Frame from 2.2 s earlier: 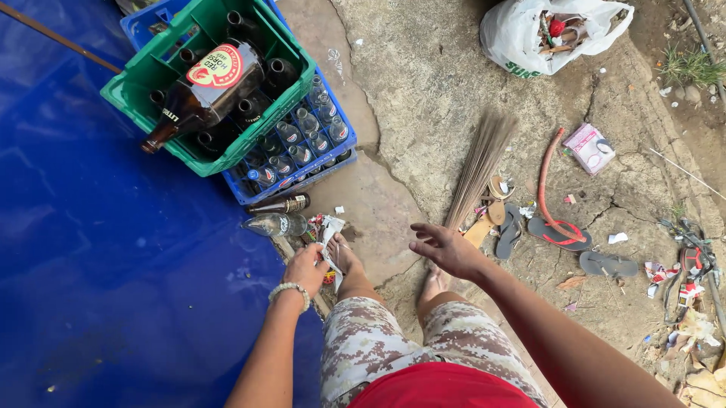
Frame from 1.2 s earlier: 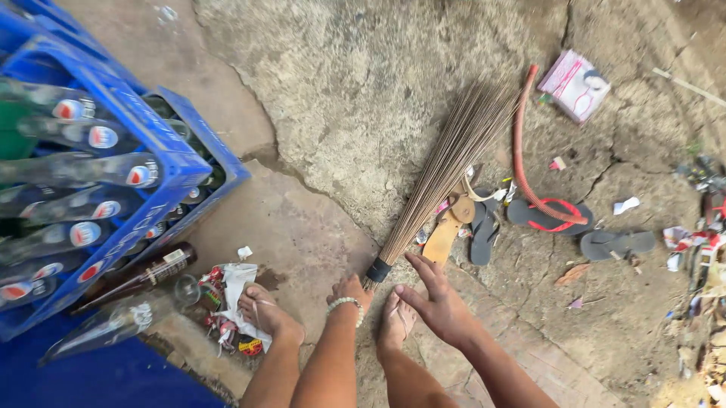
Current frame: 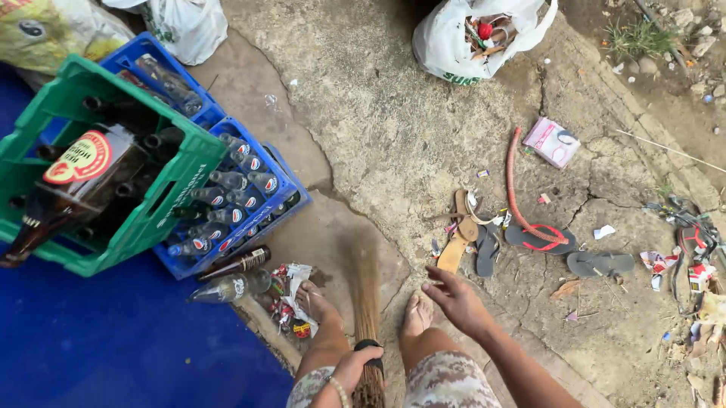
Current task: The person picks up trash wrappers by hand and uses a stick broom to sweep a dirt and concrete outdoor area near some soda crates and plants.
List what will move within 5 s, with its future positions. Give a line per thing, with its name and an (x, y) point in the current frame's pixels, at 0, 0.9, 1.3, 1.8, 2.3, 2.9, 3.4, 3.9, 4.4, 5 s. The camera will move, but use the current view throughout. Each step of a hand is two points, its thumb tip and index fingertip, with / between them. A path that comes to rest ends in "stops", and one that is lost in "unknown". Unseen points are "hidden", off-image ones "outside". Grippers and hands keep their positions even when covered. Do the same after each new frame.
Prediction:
stick broom: (365, 312) (352, 282) (350, 328) (417, 286) (396, 268) (391, 240) (302, 225) (249, 229) (295, 163) (246, 158)
left hand: (377, 340)/(379, 352) (364, 291)/(337, 283) (356, 335)/(366, 349) (443, 304)/(414, 288) (423, 282)/(420, 282) (407, 262)/(411, 267) (340, 235)/(344, 244) (288, 241)/(292, 257) (311, 186)/(314, 197) (276, 197)/(279, 204)
right hand: (426, 287)/(429, 267) (413, 266)/(411, 242) (425, 267)/(422, 244) (428, 268)/(423, 240) (419, 260)/(414, 238) (412, 251)/(407, 222) (376, 231)/(381, 211) (337, 205)/(352, 188) (312, 177)/(333, 156) (312, 160)/(332, 147)

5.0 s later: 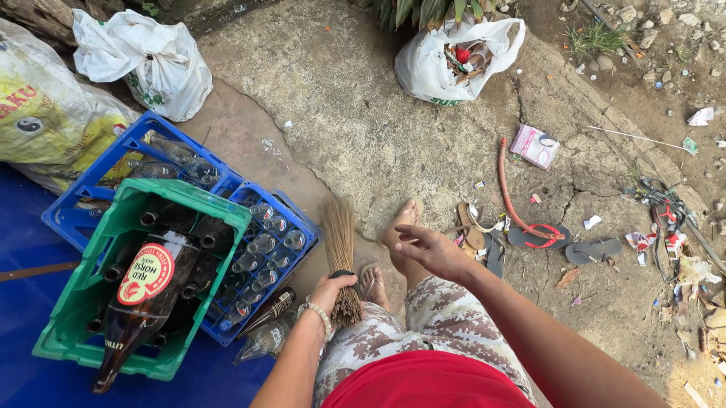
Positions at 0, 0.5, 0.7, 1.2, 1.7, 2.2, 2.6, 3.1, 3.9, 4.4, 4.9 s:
stick broom: (340, 258) (349, 244) (325, 232) (328, 184) (294, 174) (279, 148) (179, 136) (207, 112) (204, 49) (247, 24) (226, 17)
left hand: (353, 278)/(352, 281) (347, 288)/(339, 276) (342, 241)/(343, 247) (348, 203)/(340, 208) (318, 185)/(316, 195) (301, 167)/(298, 174) (197, 153)/(199, 160) (204, 137)/(204, 136) (214, 67)/(212, 77) (224, 41)/(229, 47) (194, 34)/(191, 36)
right hand: (396, 247)/(397, 228) (393, 193)/(392, 182) (394, 174)/(392, 165) (367, 131)/(361, 121) (355, 112)/(355, 109) (310, 107)/(318, 99) (245, 107)/(244, 72) (252, 94)/(258, 63) (277, 1)/outside outside outside

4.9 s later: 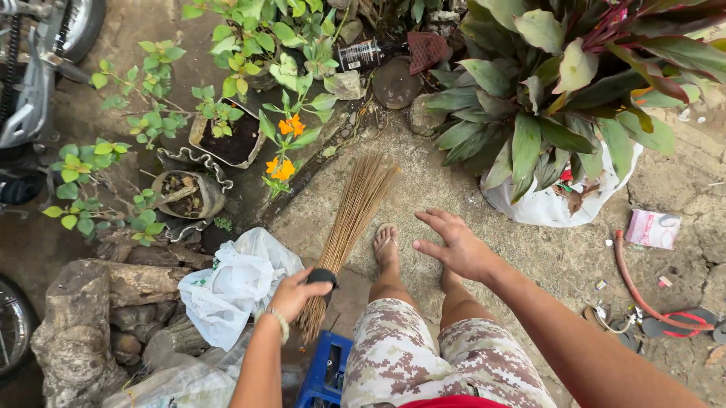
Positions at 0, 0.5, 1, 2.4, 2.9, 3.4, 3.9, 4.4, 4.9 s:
stick broom: (341, 240) (372, 222) (324, 181) (354, 166) (357, 186) (386, 221) (408, 207) (442, 264) (446, 306)
left hand: (328, 289)/(312, 270) (362, 265)/(346, 242) (326, 224)/(307, 197) (359, 208)/(349, 198) (345, 229)/(331, 201) (362, 258)/(354, 230) (399, 235)/(389, 217) (424, 307)/(409, 281) (437, 343)/(422, 316)
right hand: (415, 247)/(418, 212) (411, 236)/(414, 205) (418, 232)/(421, 205) (437, 230)/(439, 209) (450, 232)/(452, 212) (467, 238)/(468, 221) (509, 248)/(504, 230) (518, 259)/(511, 238) (508, 288)/(503, 264)

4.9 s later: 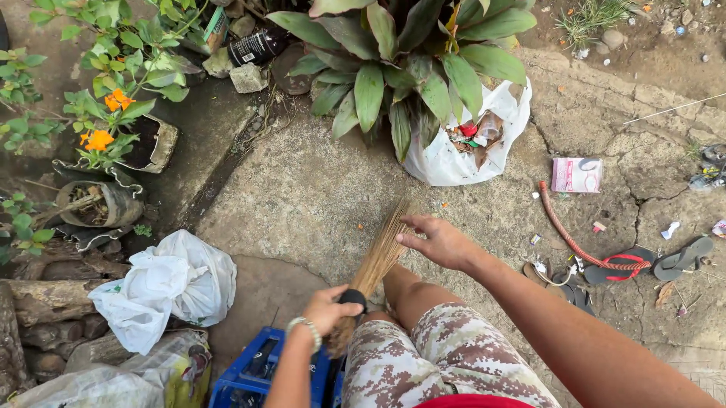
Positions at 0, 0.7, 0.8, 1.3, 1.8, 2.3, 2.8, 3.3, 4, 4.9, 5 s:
stick broom: (369, 272) (389, 292) (337, 303) (458, 288) (493, 259) (397, 361) (401, 393) (497, 321) (490, 290) outside outside
left hand: (358, 309)/(348, 287) (373, 352)/(360, 323) (335, 360)/(319, 339) (450, 346)/(442, 323) (504, 300)/(478, 278) (423, 372)/(418, 373) outside (499, 393)/(473, 354) (489, 352)/(463, 317) outside outside
right hand: (397, 238)/(400, 218) (437, 319)/(437, 293) (444, 320)/(443, 294) (484, 326)/(482, 295) (548, 324)/(539, 295) (553, 332)/(539, 302) (546, 329)/(530, 300) (555, 314)/(546, 288) (570, 304)/(556, 280) (575, 372)/(556, 333) (579, 387)/(558, 349)

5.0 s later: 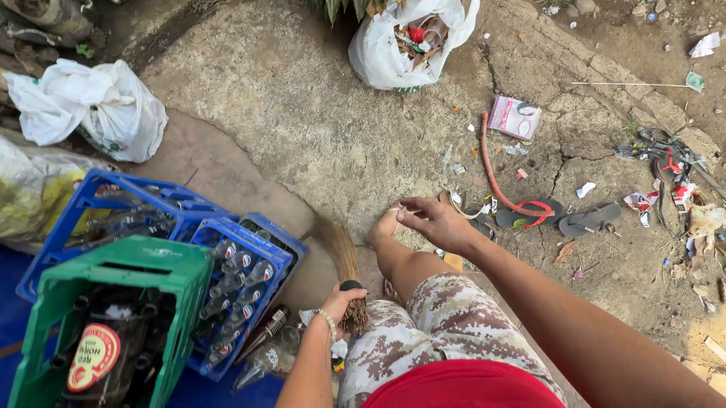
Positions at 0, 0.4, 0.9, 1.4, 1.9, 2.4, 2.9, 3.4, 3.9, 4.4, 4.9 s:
stick broom: (347, 272) (338, 300) (374, 285) (454, 285) (490, 374) (527, 345) (508, 347) (479, 400) (508, 359) (580, 269) (565, 398)
left hand: (361, 288)/(353, 279) (362, 319)/(359, 318) (408, 309)/(389, 298) (495, 310)/(469, 299) outside/(491, 398) (564, 368)/(547, 358) (544, 366)/(523, 354) outside outside/(502, 393) (622, 299)/(598, 288) (569, 379)/(579, 385)
right hand: (401, 217)/(404, 203) (415, 262)/(417, 242) (465, 277)/(464, 256) (555, 269)/(542, 250) (570, 280)/(549, 260) (586, 315)/(564, 293) (592, 350)/(570, 320) (587, 357)/(563, 317) (612, 333)/(585, 303) (675, 280)/(649, 258) (663, 276)/(635, 256)

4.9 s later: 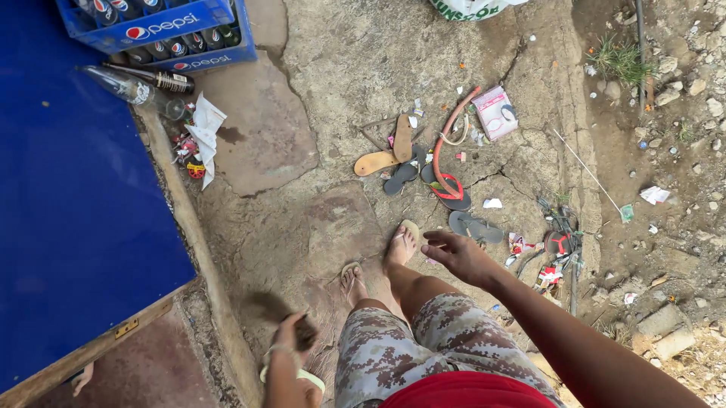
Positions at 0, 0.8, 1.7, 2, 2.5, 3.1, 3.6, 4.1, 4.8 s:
stick broom: (286, 317) (271, 306) (417, 226) (336, 250) (412, 206) (404, 169) (339, 121) (289, 106) (526, 85)
left hand: (303, 309)/(306, 319) (301, 312)/(296, 322) (430, 272)/(410, 253) (319, 308)/(309, 287) (404, 254)/(388, 225) (397, 200)/(396, 198) (357, 151)/(346, 156) (279, 139)/(277, 136) (352, 161)/(384, 115)
right hand: (424, 248)/(425, 236) (394, 261)/(397, 248) (454, 238)/(457, 228) (458, 226)/(458, 219) (453, 216)/(453, 210) (427, 170)/(429, 169) (415, 170)/(421, 170) (399, 115)/(416, 109) (487, 93)/(464, 97)

